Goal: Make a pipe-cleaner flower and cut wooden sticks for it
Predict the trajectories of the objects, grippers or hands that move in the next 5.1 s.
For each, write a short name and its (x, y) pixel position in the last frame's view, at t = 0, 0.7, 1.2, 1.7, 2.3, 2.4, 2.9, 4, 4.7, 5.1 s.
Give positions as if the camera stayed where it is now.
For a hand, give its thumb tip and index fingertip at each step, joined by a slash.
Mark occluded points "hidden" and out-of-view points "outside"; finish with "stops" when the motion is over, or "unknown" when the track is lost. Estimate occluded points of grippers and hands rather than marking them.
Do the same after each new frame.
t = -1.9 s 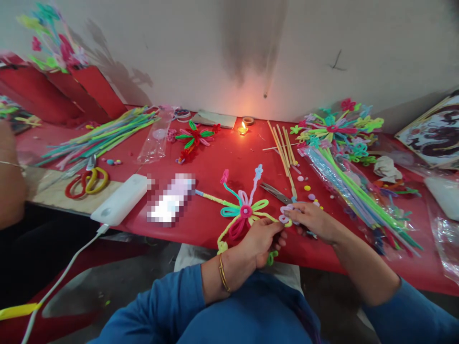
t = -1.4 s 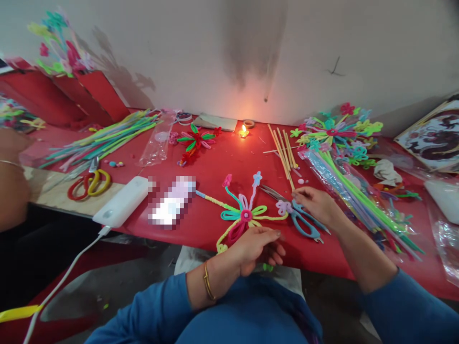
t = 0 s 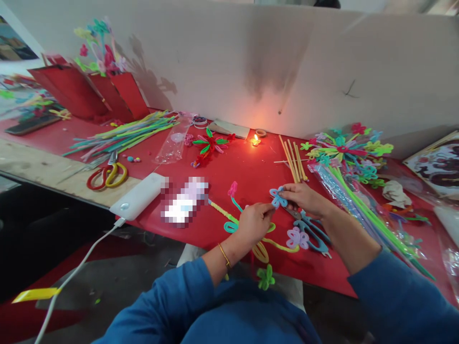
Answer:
multicolored pipe-cleaner flower: (255, 231) (257, 234) (252, 236) (251, 235) (247, 239) (245, 241) (242, 244) (247, 239) (250, 236) (250, 240)
left hand: (273, 211)/(279, 216) (272, 213)/(274, 213) (235, 214)/(239, 216) (247, 206)/(252, 203) (253, 204)/(257, 203) (254, 206)/(259, 206) (256, 211)/(255, 218) (234, 201)/(237, 196) (242, 210)/(247, 209) (274, 213)/(275, 219)
right hand: (276, 195)/(282, 200) (277, 201)/(281, 206) (244, 185)/(251, 193) (250, 189)/(252, 191) (256, 189)/(258, 189) (255, 189)/(257, 190) (252, 198)/(249, 200) (260, 194)/(260, 196) (269, 202)/(270, 204) (274, 203)/(273, 202)

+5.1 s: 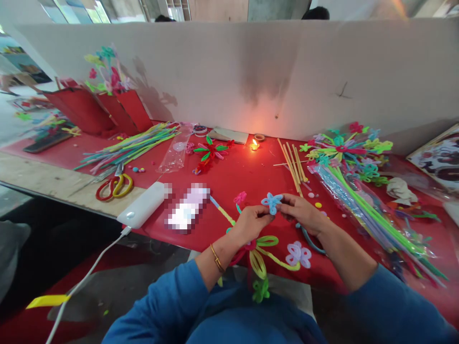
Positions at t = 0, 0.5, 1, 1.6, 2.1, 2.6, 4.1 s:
multicolored pipe-cleaner flower: (252, 244) (253, 244) (253, 241) (256, 235) (267, 226) (281, 241) (267, 165)
left hand: (274, 216)/(276, 222) (267, 215)/(272, 220) (265, 208)/(268, 211) (230, 219)/(241, 215) (238, 212)/(240, 214) (249, 219)/(253, 222) (270, 203)/(258, 200)
right hand: (274, 206)/(273, 205) (280, 209)/(280, 209) (274, 216)/(274, 213) (281, 210)/(281, 211) (319, 209)/(315, 205) (338, 218)/(333, 217) (253, 231)/(249, 232)

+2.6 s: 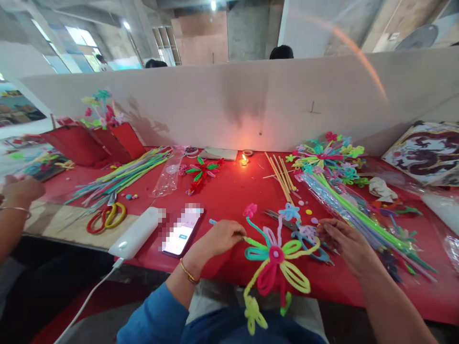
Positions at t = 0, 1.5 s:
multicolored pipe-cleaner flower: (275, 254) (252, 181)
left hand: (243, 236)/(247, 238) (258, 218)/(248, 216)
right hand: (324, 224)/(321, 223) (248, 247)/(244, 248)

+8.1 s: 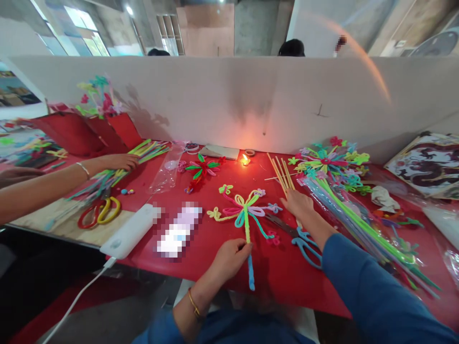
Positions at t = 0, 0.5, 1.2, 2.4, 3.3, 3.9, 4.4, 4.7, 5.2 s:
blue-handled scissors: (300, 237) (300, 237) (300, 237) (300, 237) (332, 281) (366, 328) (372, 341) outside outside
long wooden stick: hidden (287, 194) (348, 234) (320, 260) (227, 232) (293, 263) (286, 282) (354, 291) (366, 309)
left hand: (252, 243)/(246, 258) (252, 247)/(247, 261) (257, 249)/(254, 260) (243, 237)/(246, 236) (235, 185)/(239, 188) (323, 256)/(322, 258) (341, 286)/(343, 290) (351, 296)/(353, 299) (364, 313)/(366, 322)
right hand: (284, 198)/(287, 194) (300, 211)/(296, 205) (325, 238)/(307, 240) (296, 254)/(289, 248) unknown

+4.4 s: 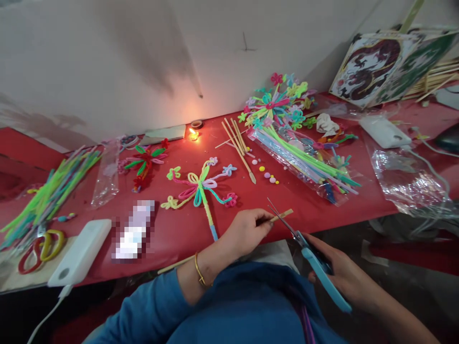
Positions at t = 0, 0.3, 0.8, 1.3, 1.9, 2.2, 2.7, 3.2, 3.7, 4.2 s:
blue-handled scissors: (306, 251) (316, 257) (326, 269) (326, 270) (326, 242) (314, 208) stops
long wooden stick: (226, 242) (286, 222) (299, 231) (304, 236) (304, 234) (280, 228) (194, 234) (237, 245) (243, 241) (245, 237)
left hand: (272, 224)/(277, 226) (282, 228)/(287, 229) (295, 236)/(301, 240) (301, 240)/(305, 243) (306, 238)/(311, 232) (285, 230)/(285, 226) (172, 172)/(167, 161) (183, 195)/(182, 186) (202, 219)/(212, 215) (214, 213)/(219, 210)
right hand: (307, 271)/(295, 233) (314, 271)/(300, 240) (325, 283)/(307, 254) (323, 283)/(308, 256) (328, 252)/(325, 231) (321, 217)/(317, 205) (227, 237)/(220, 220) (223, 223)/(220, 208) (223, 217)/(220, 205) (230, 222)/(228, 210)

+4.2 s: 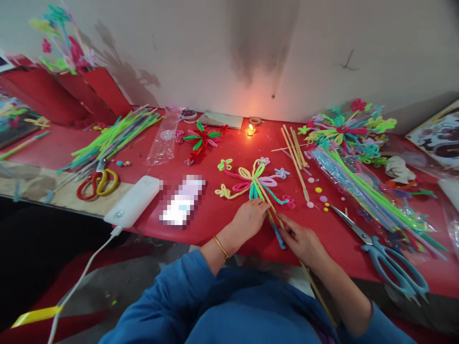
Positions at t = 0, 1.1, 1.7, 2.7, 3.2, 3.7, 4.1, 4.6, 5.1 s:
blue-handled scissors: (374, 247) (374, 247) (374, 247) (373, 244) (369, 241) (371, 258) (373, 278) (351, 263) (356, 262)
long wooden stick: (296, 248) (290, 252) (294, 253) (332, 252) (343, 202) (316, 204) (309, 211) (317, 218) (322, 219)
left hand: (266, 211)/(269, 211) (266, 210)/(271, 209) (285, 234)/(290, 233) (301, 228)/(300, 232) (327, 207)/(331, 209) (321, 205)/(321, 205) (319, 210)/(317, 208) (316, 219)/(318, 221) (316, 223)/(320, 229)
right hand: (281, 227)/(276, 214) (294, 243)/(291, 239) (296, 259)/(296, 255) (401, 260)/(397, 255) (385, 257)/(379, 248) unknown

